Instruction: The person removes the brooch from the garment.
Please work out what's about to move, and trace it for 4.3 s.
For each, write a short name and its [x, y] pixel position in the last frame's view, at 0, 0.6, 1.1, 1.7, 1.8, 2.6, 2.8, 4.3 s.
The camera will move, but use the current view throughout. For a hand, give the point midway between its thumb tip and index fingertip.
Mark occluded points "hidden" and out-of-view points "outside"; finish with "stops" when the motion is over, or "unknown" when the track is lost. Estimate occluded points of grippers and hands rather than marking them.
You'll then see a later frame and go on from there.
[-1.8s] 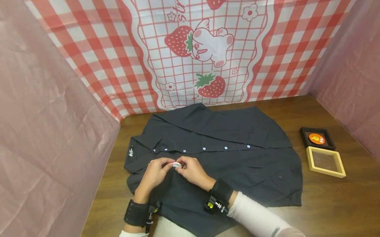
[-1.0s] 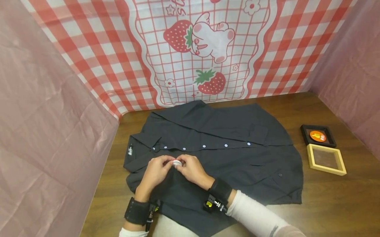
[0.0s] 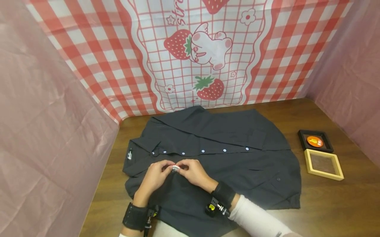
left hand: [178, 165] [178, 166] [180, 166] [181, 164] [181, 164] [181, 162] [180, 161] [179, 158]
right hand: [179, 167] [181, 167] [183, 167] [185, 165] [185, 166] [184, 165] [184, 164] [183, 159]

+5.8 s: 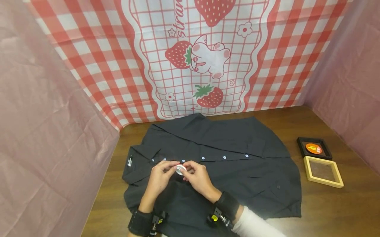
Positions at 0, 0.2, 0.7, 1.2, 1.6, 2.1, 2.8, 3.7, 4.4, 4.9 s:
round red and yellow brooch with white back: [181, 170] [182, 170] [181, 171] [179, 171] [180, 171] [178, 171] [180, 172] [185, 172] [188, 172] [190, 172]
left hand: [182, 164] [182, 164] [182, 166] [182, 167] [183, 168] [181, 168] [183, 168] [186, 169] [189, 169] [190, 169]
right hand: [185, 168] [185, 169] [184, 172] [183, 172] [185, 172] [183, 173] [184, 173] [189, 173] stops

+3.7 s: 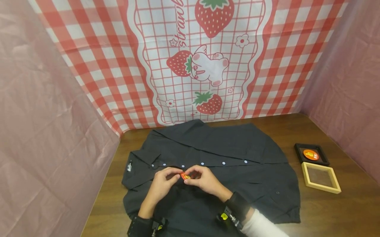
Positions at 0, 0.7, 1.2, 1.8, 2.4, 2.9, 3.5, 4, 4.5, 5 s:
round red and yellow brooch with white back: [185, 176] [188, 176] [190, 176] [192, 173] [196, 167] [202, 166] [206, 163] [212, 162] [218, 161] [223, 157]
right hand: [188, 177] [190, 177] [191, 177] [194, 174] [198, 170] [203, 168] [207, 164] [213, 164] [219, 163] [224, 159]

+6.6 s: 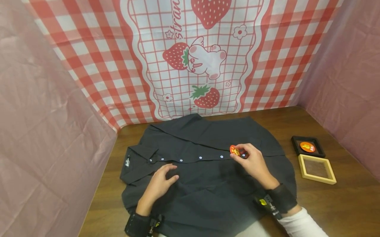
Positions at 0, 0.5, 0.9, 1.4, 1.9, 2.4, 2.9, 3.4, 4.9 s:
round red and yellow brooch with white back: [235, 150] [240, 152] [245, 153] [253, 153] [262, 151] [269, 151] [277, 148] [284, 153] [308, 161]
right hand: [236, 152] [241, 153] [247, 155] [254, 154] [263, 152] [269, 152] [277, 149] [283, 152] [308, 160]

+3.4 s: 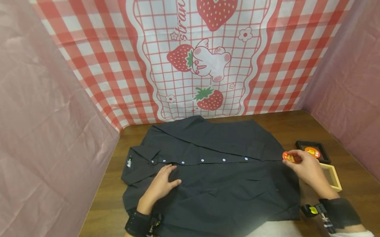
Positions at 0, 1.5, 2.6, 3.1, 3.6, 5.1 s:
round red and yellow brooch with white back: [289, 157] [312, 166] [313, 170] [312, 171] [315, 172] hidden
left hand: [182, 173] [181, 173] [180, 175] [180, 175] [183, 175] [179, 160]
right hand: [287, 157] [313, 166] [316, 170] [316, 172] [316, 171] [296, 157]

